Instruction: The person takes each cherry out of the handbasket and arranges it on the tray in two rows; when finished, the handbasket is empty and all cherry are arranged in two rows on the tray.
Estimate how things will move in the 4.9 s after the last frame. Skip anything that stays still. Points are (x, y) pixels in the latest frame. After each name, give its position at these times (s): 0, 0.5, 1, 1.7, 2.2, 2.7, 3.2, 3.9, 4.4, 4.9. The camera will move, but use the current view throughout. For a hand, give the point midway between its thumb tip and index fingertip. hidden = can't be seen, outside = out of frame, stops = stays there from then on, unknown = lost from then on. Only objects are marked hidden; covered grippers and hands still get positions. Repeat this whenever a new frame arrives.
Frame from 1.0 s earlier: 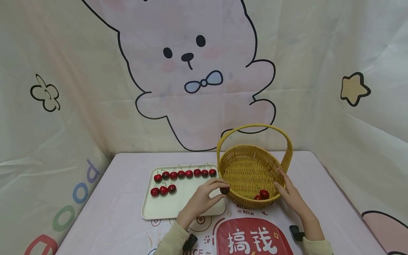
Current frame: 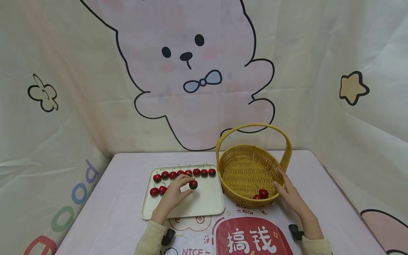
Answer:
dark red cherry: (193, 185) (183, 186) (181, 187) stops
left hand: (197, 187) (186, 187) (184, 189) (184, 189) (186, 187) (199, 188) (221, 191) (255, 190) (263, 194) (263, 198)

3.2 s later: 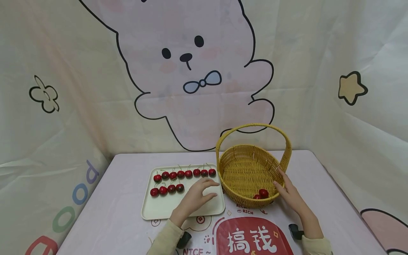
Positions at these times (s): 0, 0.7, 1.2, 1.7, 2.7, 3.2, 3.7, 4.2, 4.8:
red cherry: (258, 197) (258, 197) (258, 197) (258, 197) (258, 196) (259, 189) (260, 182) (256, 182) (243, 181)
left hand: (221, 191) (254, 190) (263, 194) (263, 198) (262, 199) (265, 191) (266, 185) (261, 184) (248, 183)

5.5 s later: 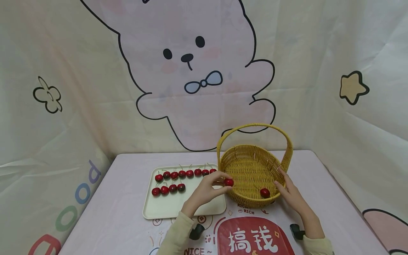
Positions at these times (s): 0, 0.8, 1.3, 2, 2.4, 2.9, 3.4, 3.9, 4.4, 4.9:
red cherry: (229, 182) (207, 184) (194, 183) (190, 186) stops
left hand: (234, 185) (213, 186) (200, 184) (195, 188) (195, 188) (194, 188) (194, 189) (194, 189) (195, 188) (206, 185)

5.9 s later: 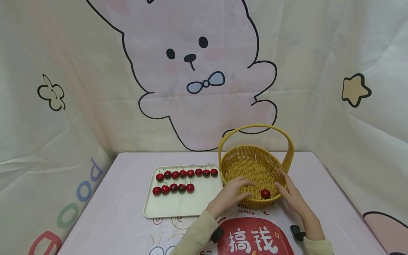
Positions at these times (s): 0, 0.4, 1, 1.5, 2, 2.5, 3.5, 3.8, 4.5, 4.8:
red cherry: (265, 194) (265, 194) (265, 194) (263, 193) (255, 195) (250, 190) (244, 185) (241, 187) (224, 187) (216, 184)
left hand: (258, 191) (267, 194) (272, 195) (270, 199) (259, 197) (258, 195) (252, 187) (248, 190) (230, 189) (221, 186)

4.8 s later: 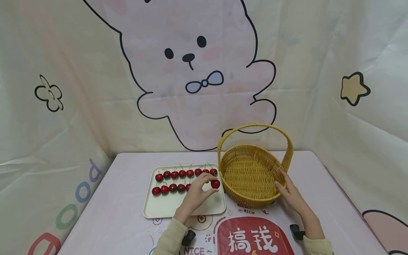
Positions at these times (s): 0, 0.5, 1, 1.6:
red cherry: (215, 183) (203, 183) (198, 184) hidden
left hand: (221, 186) (208, 185) (203, 186) unknown

